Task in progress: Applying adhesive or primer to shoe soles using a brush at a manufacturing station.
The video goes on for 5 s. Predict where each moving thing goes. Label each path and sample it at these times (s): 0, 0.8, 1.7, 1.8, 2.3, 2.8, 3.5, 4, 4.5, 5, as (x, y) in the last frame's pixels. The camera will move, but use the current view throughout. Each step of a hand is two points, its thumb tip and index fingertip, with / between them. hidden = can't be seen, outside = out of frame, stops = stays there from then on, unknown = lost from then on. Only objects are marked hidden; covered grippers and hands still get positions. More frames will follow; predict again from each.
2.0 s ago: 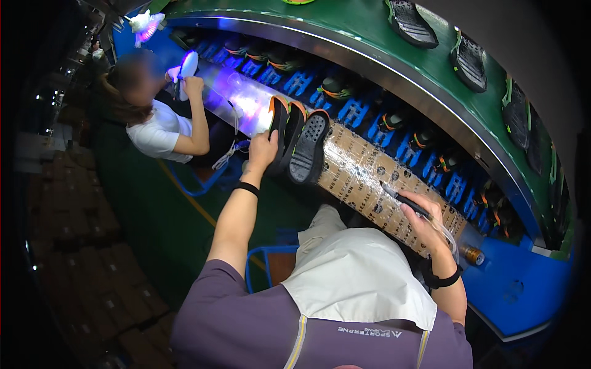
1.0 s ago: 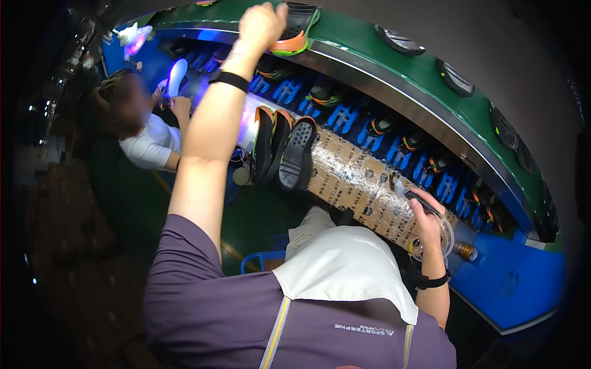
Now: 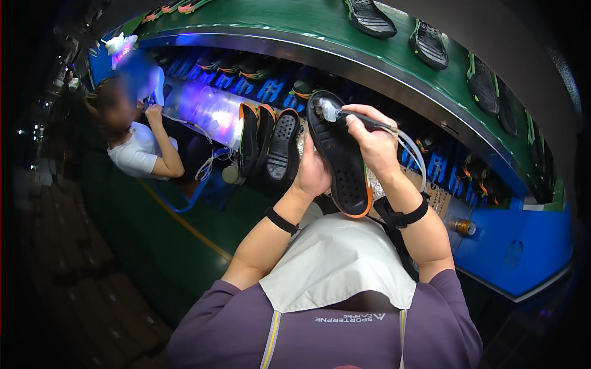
glue brush with feed tube: (356, 116) (353, 140) (348, 170) (348, 166) (356, 149) (359, 141) (379, 151) (385, 154) (357, 110) (343, 168)
black sole with orange heel: (339, 154) (333, 151) (300, 113) (294, 103) (301, 77) (365, 84) (306, 112) (334, 171) (328, 140) (318, 124)
left hand: (304, 131)/(342, 123) (295, 127)/(341, 123) (263, 103)/(324, 96) (259, 93)/(318, 88) (245, 63)/(330, 52) (346, 43)/(376, 62) (266, 94)/(304, 86) (314, 169)/(334, 170) (302, 144)/(340, 139) (293, 135)/(329, 125)
right hand: (350, 119)/(345, 110) (345, 151)/(336, 136) (342, 178)/(337, 164) (341, 178)/(335, 164) (353, 166)/(341, 145) (354, 163)/(342, 142) (381, 158)/(374, 146) (377, 156)/(373, 152) (345, 110)/(344, 104) (335, 173)/(329, 162)

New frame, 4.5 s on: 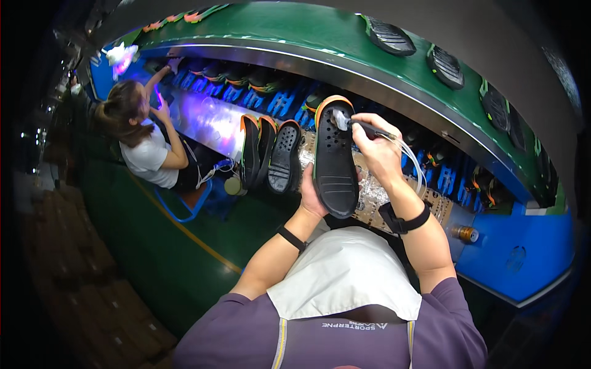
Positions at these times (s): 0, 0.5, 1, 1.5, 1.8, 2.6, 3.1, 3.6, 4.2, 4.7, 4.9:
glue brush with feed tube: (366, 127) (352, 189) (349, 127) (321, 155) (306, 174) (319, 191) (310, 130) (316, 157) (322, 170) (334, 191) (337, 197)
black sole with orange heel: (335, 157) (326, 141) (320, 145) (311, 134) (297, 125) (275, 114) (295, 119) (280, 109) (268, 94) (327, 99) (337, 115)
left hand: (309, 161)/(348, 156) (300, 152)/(337, 142) (295, 153)/(329, 136) (286, 151)/(319, 132) (273, 148)/(314, 131) (250, 137)/(303, 115) (264, 137)/(300, 114) (268, 138)/(299, 119) (232, 123)/(303, 107) (274, 88)/(327, 97) (293, 94)/(323, 101)
right hand: (354, 128)/(353, 121) (343, 194)/(337, 182) (335, 131)/(334, 112) (312, 162)/(298, 148) (307, 176)/(294, 161) (317, 190)/(303, 180) (303, 139)/(294, 114) (307, 167)/(294, 147) (324, 188)/(309, 167) (340, 210)/(316, 193) (338, 201)/(317, 192)

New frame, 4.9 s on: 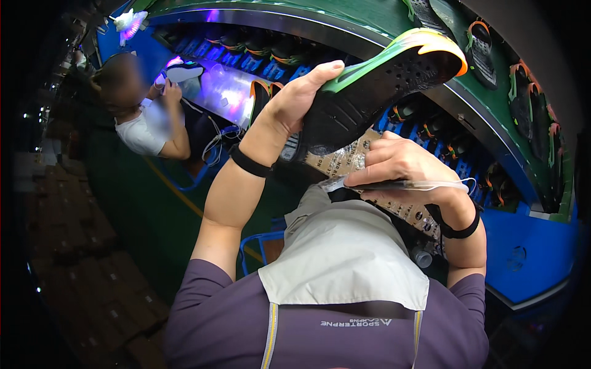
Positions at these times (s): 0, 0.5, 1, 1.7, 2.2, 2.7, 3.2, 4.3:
glue brush with feed tube: (369, 184) (397, 122) (358, 171) (407, 143) (410, 154) (403, 168) (396, 152) (379, 116)
black sole with orange heel: (374, 92) (362, 113) (333, 116) (310, 14) outside stops
black sole with orange heel: hidden hidden hidden hidden hidden hidden outside (320, 111)
left hand: (330, 63)/(361, 76) (325, 93)/(362, 103) (299, 107)/(344, 111) (267, 7)/(328, 5) (271, 4)/(275, 6) outside outside (279, 99)/(322, 88)
right hand: (369, 188)/(349, 176) (391, 130)/(386, 116) (348, 184)/(338, 166) (402, 153)/(403, 132) (405, 162)/(408, 144) (397, 170)/(404, 157) (389, 156)/(395, 144) (376, 118)/(370, 108)

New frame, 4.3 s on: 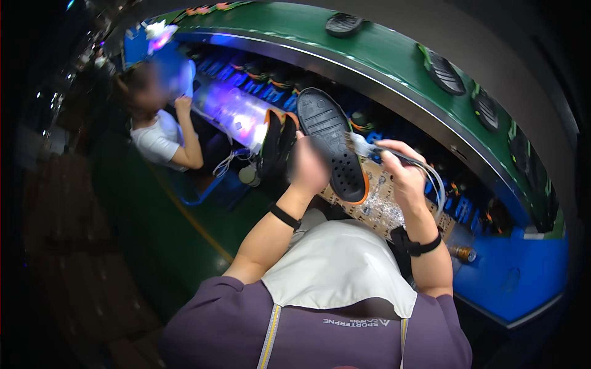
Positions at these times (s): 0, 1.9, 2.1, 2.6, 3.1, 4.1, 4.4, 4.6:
glue brush with feed tube: (386, 152) (399, 160) (408, 158) (402, 168) (412, 196) (416, 173) (422, 173) (409, 176)
black sole with orange heel: (332, 145) (370, 124) (378, 120) (342, 96) (376, 105) (345, 137) (337, 183) (354, 187)
left hand: (295, 130)/(336, 123) (346, 106)/(378, 108) (351, 96)/(392, 102) (325, 80)/(369, 84) (334, 61)/(404, 81) (312, 115)/(346, 109) (310, 176)/(340, 185) (336, 179)/(357, 184)
right hand: (383, 155)/(379, 145) (393, 170)/(391, 154) (399, 162)/(400, 146) (394, 189)/(390, 169) (401, 209)/(391, 192) (412, 183)/(407, 169) (416, 174)/(415, 169) (405, 177)/(403, 173)

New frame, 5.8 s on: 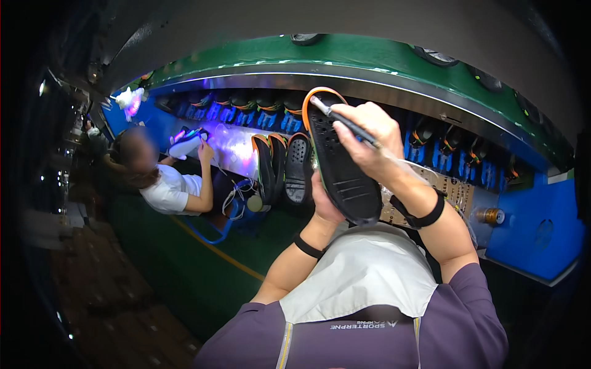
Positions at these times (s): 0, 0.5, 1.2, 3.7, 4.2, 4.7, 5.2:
glue brush with feed tube: (348, 124) (328, 160) (331, 169) (357, 152) (363, 162) (373, 158) (375, 143)
black sole with orange heel: (341, 157) (324, 154) (300, 143) (333, 171) (286, 108) (260, 45) (260, 45)
left hand: (316, 165)/(345, 146) (299, 168)/(330, 146) (277, 165)/(309, 142) (302, 163)/(333, 161) (247, 103)/(294, 97) (251, 63)/(233, 62) (260, 53)/(262, 42)
right hand: (339, 126)/(336, 110) (324, 172)/(312, 160) (323, 178)/(306, 165) (353, 161)/(347, 153) (355, 173)/(350, 152) (367, 165)/(366, 150) (371, 149)/(371, 138)

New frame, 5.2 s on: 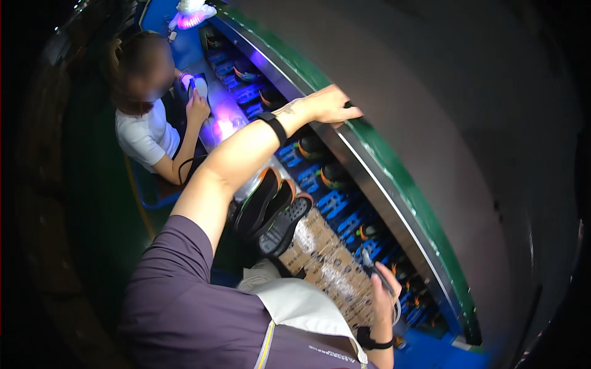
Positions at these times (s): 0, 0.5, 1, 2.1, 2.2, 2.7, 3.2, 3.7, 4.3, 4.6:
glue brush with feed tube: (378, 274) (379, 269) (379, 266) (370, 264) (372, 262) (350, 305) (366, 283) (351, 290) (334, 318) (343, 317)
black sole with orange heel: hidden hidden hidden (329, 254) (331, 257) (331, 253) (338, 267) (334, 256) (321, 225) (334, 225)
left hand: (361, 115)/(369, 102) (291, 51)/(288, 41) (300, 56)/(298, 43) (300, 232)/(340, 239) (304, 236)/(343, 244) (313, 231)/(346, 237) (319, 244)/(351, 250) (312, 231)/(349, 238) (289, 204)/(348, 212) (295, 197)/(367, 216)
right hand: (373, 277)/(377, 267) (373, 269)/(379, 261) (375, 272)/(379, 262) (365, 266)/(364, 256) (366, 262)/(365, 253) (344, 310)/(341, 301) (359, 287)/(359, 272) (341, 293)/(341, 283) (326, 325)/(320, 318) (337, 322)/(331, 314)

